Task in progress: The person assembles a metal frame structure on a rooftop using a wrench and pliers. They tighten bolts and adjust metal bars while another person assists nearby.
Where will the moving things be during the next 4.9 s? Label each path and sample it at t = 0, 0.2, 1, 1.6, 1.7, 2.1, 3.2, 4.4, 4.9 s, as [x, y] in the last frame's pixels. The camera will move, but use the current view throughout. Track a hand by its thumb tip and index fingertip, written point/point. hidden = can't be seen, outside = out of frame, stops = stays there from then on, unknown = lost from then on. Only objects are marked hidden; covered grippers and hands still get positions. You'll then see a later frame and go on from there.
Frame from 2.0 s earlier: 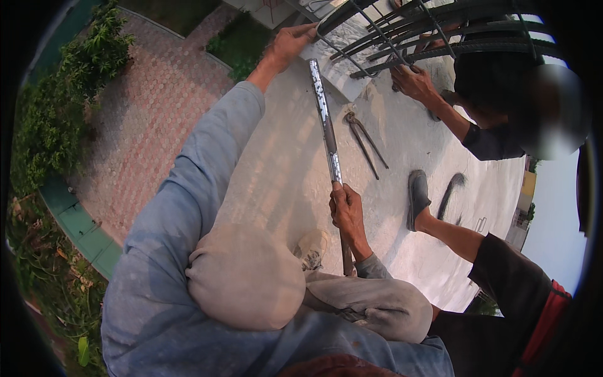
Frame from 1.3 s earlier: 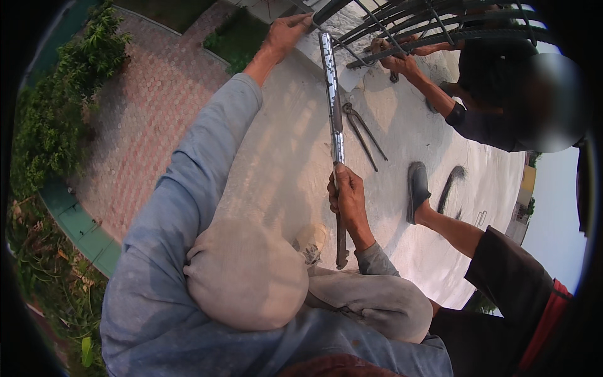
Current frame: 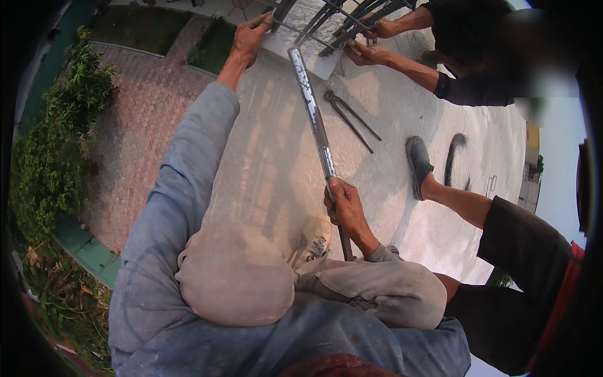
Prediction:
long metal rebar bending wrench: [324, 153] [331, 142] [315, 152] [326, 140] [320, 145] [314, 183] [386, 158] [389, 150] [389, 146]
left hand: [273, 17]/[273, 13] [271, 17]/[271, 15] [274, 17]/[275, 13] [274, 16]/[275, 13] [274, 15]/[275, 14] [261, 11]/[276, 16] [230, 1]/[263, 8] [231, 3]/[259, 9] [235, 1]/[263, 5]
right hand: [331, 173]/[329, 193] [337, 165]/[334, 184] [326, 160]/[324, 182] [334, 152]/[331, 173] [329, 160]/[329, 180] [321, 202]/[322, 218] [382, 163]/[377, 176] [384, 156]/[388, 159] [383, 157]/[388, 157]

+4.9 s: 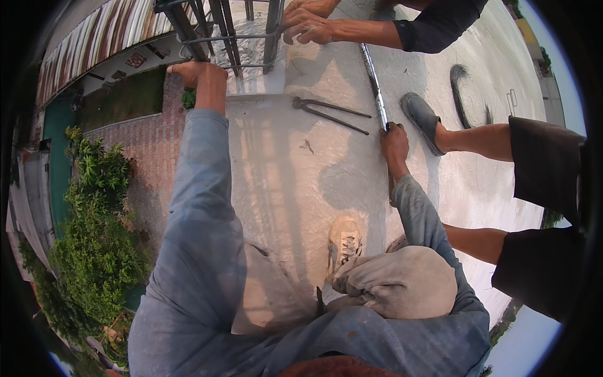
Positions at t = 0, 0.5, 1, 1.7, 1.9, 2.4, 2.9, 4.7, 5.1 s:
thin tie wire strand: hidden hidden hidden hidden hidden hidden hidden [451, 117] [402, 157]
left hand: [166, 70]/[194, 55] [165, 73]/[192, 57] [208, 66]/[197, 71] [213, 69]/[206, 70] [211, 71]/[204, 71] [199, 70]/[191, 73] [193, 66]/[185, 72] [173, 84]/[166, 81] [189, 73]/[179, 72]
right hand: [383, 131]/[389, 127] [342, 219]/[341, 214] [335, 220]/[336, 217] [336, 211]/[338, 211] [340, 202]/[338, 199] [349, 158]/[346, 153] [370, 170]/[369, 165] [449, 117]/[450, 118] [406, 168]/[404, 161]

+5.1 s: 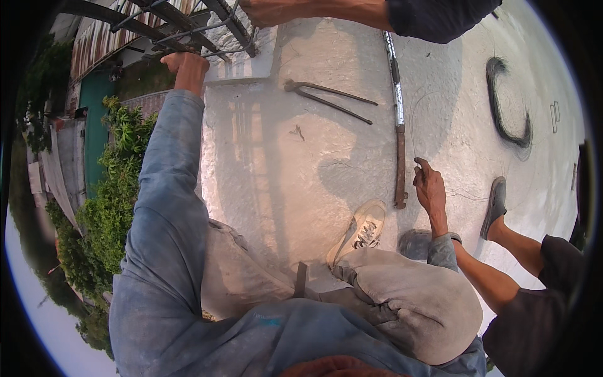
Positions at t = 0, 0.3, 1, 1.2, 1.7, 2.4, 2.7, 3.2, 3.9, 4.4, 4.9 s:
thin tie wire strand: [416, 156] [352, 203] [324, 203] [303, 197] [277, 173] [228, 135] [218, 157] [211, 165] [216, 159] [211, 172] [209, 175]
left hand: [195, 56]/[187, 56] [201, 52]/[189, 50] [212, 30]/[205, 43] [195, 37]/[210, 47] [185, 44]/[194, 44] [225, 137]/[240, 139] [216, 152]/[233, 157] [206, 146]/[223, 151] [214, 152]/[231, 150] [204, 143]/[224, 141] [206, 137]/[222, 139]
right hand: [418, 169]/[417, 160] [362, 221]/[359, 213] [325, 222]/[327, 213] [302, 217]/[302, 207] [281, 189]/[275, 178] [248, 141]/[250, 129] [225, 96]/[223, 95] [221, 110]/[219, 98] [225, 115]/[232, 99] [222, 125]/[218, 121] [217, 130]/[210, 121]

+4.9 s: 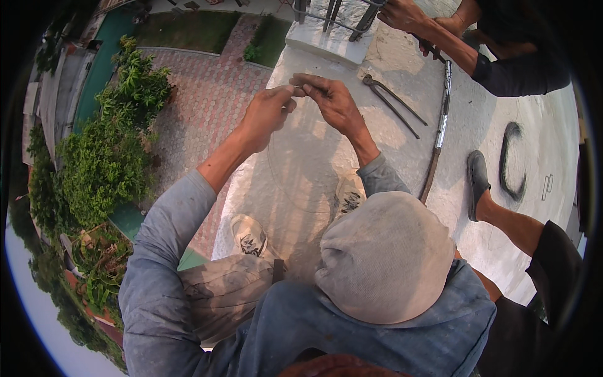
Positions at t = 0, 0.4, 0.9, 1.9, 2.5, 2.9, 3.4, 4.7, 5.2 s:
thin tie wire strand: [273, 127] [277, 125] [292, 114] [336, 94] [342, 86] [323, 85] [324, 87] [307, 87] [326, 74]
left hand: [291, 88]/[302, 97] [297, 94]/[301, 102] [299, 66]/[307, 71] [309, 13]/[310, 8] [325, 4]/[331, 4] [318, 18]/[321, 15] [325, 50]/[327, 40] [318, 36]/[320, 36] [316, 38]/[317, 36]
right hand: [306, 86]/[296, 76] [304, 93]/[292, 86] [298, 93]/[290, 83] [337, 45]/[331, 42] [338, 37]/[334, 37] [336, 29]/[331, 32] [329, 30]/[331, 41] [335, 31]/[336, 29] [326, 32]/[328, 33]

